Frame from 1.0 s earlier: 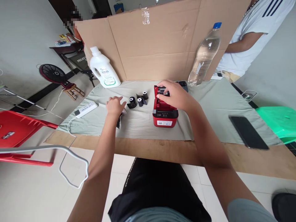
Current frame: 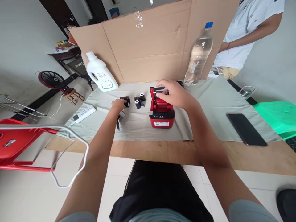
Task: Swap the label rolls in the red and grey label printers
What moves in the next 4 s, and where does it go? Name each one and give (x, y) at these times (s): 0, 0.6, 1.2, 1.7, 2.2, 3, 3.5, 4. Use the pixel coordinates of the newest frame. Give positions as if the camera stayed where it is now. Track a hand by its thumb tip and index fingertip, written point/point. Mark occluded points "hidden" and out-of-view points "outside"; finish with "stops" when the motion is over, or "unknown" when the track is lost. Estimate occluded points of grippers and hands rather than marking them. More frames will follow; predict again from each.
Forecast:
black label roll: (125, 102) (130, 96) (153, 96) (159, 105) (157, 103) (156, 101) (159, 105) (163, 111)
left hand: (126, 108)/(127, 103) (133, 90)/(130, 89) (153, 98)/(148, 101) (124, 110)/(118, 107) (122, 110)/(121, 105) (156, 107)/(148, 94) (157, 111)/(151, 97) (161, 119)/(162, 121)
right hand: (158, 94)/(155, 89) (149, 102)/(144, 94) (155, 99)/(151, 96) (165, 103)/(160, 102) (166, 104)/(161, 104) (166, 105)/(162, 105) (172, 89)/(169, 93) (169, 98)/(168, 101)

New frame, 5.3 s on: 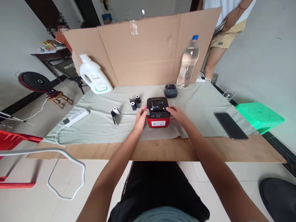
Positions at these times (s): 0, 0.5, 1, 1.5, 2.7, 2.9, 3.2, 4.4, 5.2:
red label printer: (158, 113) (156, 90) (154, 88) stops
grey label printer: (171, 91) (171, 91) (171, 91) (171, 91) (158, 117) stops
right hand: (166, 109)/(166, 110) (158, 98)/(162, 86) (161, 90)/(165, 84) (168, 98)/(180, 90) (156, 122)/(168, 105) stops

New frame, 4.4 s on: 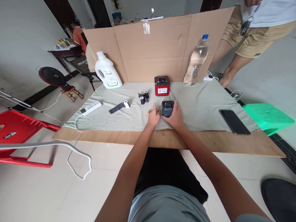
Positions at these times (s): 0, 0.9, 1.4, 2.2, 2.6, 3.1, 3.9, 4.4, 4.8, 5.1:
left hand: (157, 113)/(156, 101) (158, 109)/(158, 105) (155, 108)/(161, 105) (156, 110)/(158, 104) (154, 107)/(160, 105) (156, 107)/(162, 104) (159, 109)/(160, 104) (157, 109)/(159, 105) (156, 109)/(160, 105) (158, 109)/(162, 106)

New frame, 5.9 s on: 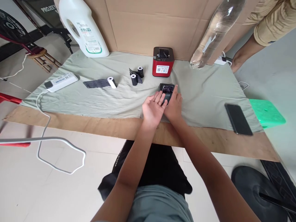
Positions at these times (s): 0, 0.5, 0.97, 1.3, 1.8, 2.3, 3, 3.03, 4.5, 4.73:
left hand: (154, 96)/(159, 90) (153, 96)/(159, 90) (155, 97)/(157, 92) (152, 109)/(153, 98) (153, 100)/(159, 91) (153, 100)/(158, 91) (151, 98)/(157, 90) (151, 98)/(157, 90) (159, 113)/(159, 101) (159, 113)/(159, 101)
right hand: (164, 99)/(176, 86) (162, 99)/(176, 86) (164, 99)/(183, 84) (172, 97)/(179, 88) (170, 97)/(171, 93) (170, 97)/(171, 93) (173, 97)/(173, 91) (173, 97)/(173, 92) (172, 79)/(169, 82) (171, 80)/(170, 83)

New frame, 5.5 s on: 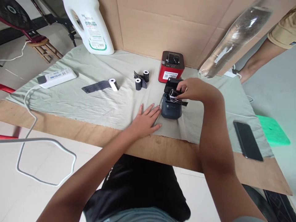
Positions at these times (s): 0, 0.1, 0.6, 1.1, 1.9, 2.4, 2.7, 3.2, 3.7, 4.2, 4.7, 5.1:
black label roll: (138, 84) (138, 84) (138, 84) (138, 84) (161, 94) (162, 96) (166, 96) (171, 95) (171, 94) (176, 95) (171, 99) (173, 99)
black label roll: (174, 96) (177, 90) (149, 82) (130, 84) stops
left hand: (161, 124)/(162, 112) (160, 118)/(162, 108) (145, 80)/(143, 82) (133, 80)/(129, 82) (164, 95)/(163, 72) (164, 99)/(162, 94) (169, 99)/(167, 93) (170, 99)/(167, 93) (169, 99)/(166, 95) (168, 99)/(165, 99) (166, 110)/(170, 107) (167, 110)/(170, 110)
right hand: (177, 98)/(176, 94) (178, 95)/(178, 89) (166, 91)/(164, 79) (170, 83)/(170, 71) (169, 88)/(164, 84) (167, 99)/(164, 96) (172, 99)/(172, 97) (176, 100)/(173, 99) (171, 100)/(170, 100) (178, 98)/(177, 98) (175, 101)/(172, 98) (178, 87)/(175, 83)

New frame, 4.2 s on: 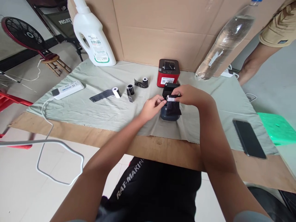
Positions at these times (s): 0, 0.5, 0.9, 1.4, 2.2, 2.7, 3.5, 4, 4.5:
red label printer: (168, 72) (168, 72) (168, 72) (168, 72) (168, 72) (168, 72) (168, 72) (168, 73) (165, 103)
grey label printer: (171, 110) (171, 110) (171, 108) (171, 110) (170, 110) (170, 109) (188, 85) (193, 85) (193, 85)
left hand: (165, 102)/(163, 103) (164, 112)/(169, 109) (166, 112)/(169, 112) (165, 114)/(168, 115) (165, 115)/(168, 117) (167, 117)/(168, 116) (172, 127)/(176, 116) (162, 71)/(162, 67) unknown
right hand: (175, 101)/(174, 101) (173, 103)/(170, 101) (175, 91)/(172, 87) (173, 105)/(174, 99) (170, 108)/(167, 98) (160, 109)/(168, 100) (183, 82)/(194, 76) (163, 76)/(177, 65) (162, 116)/(179, 96)

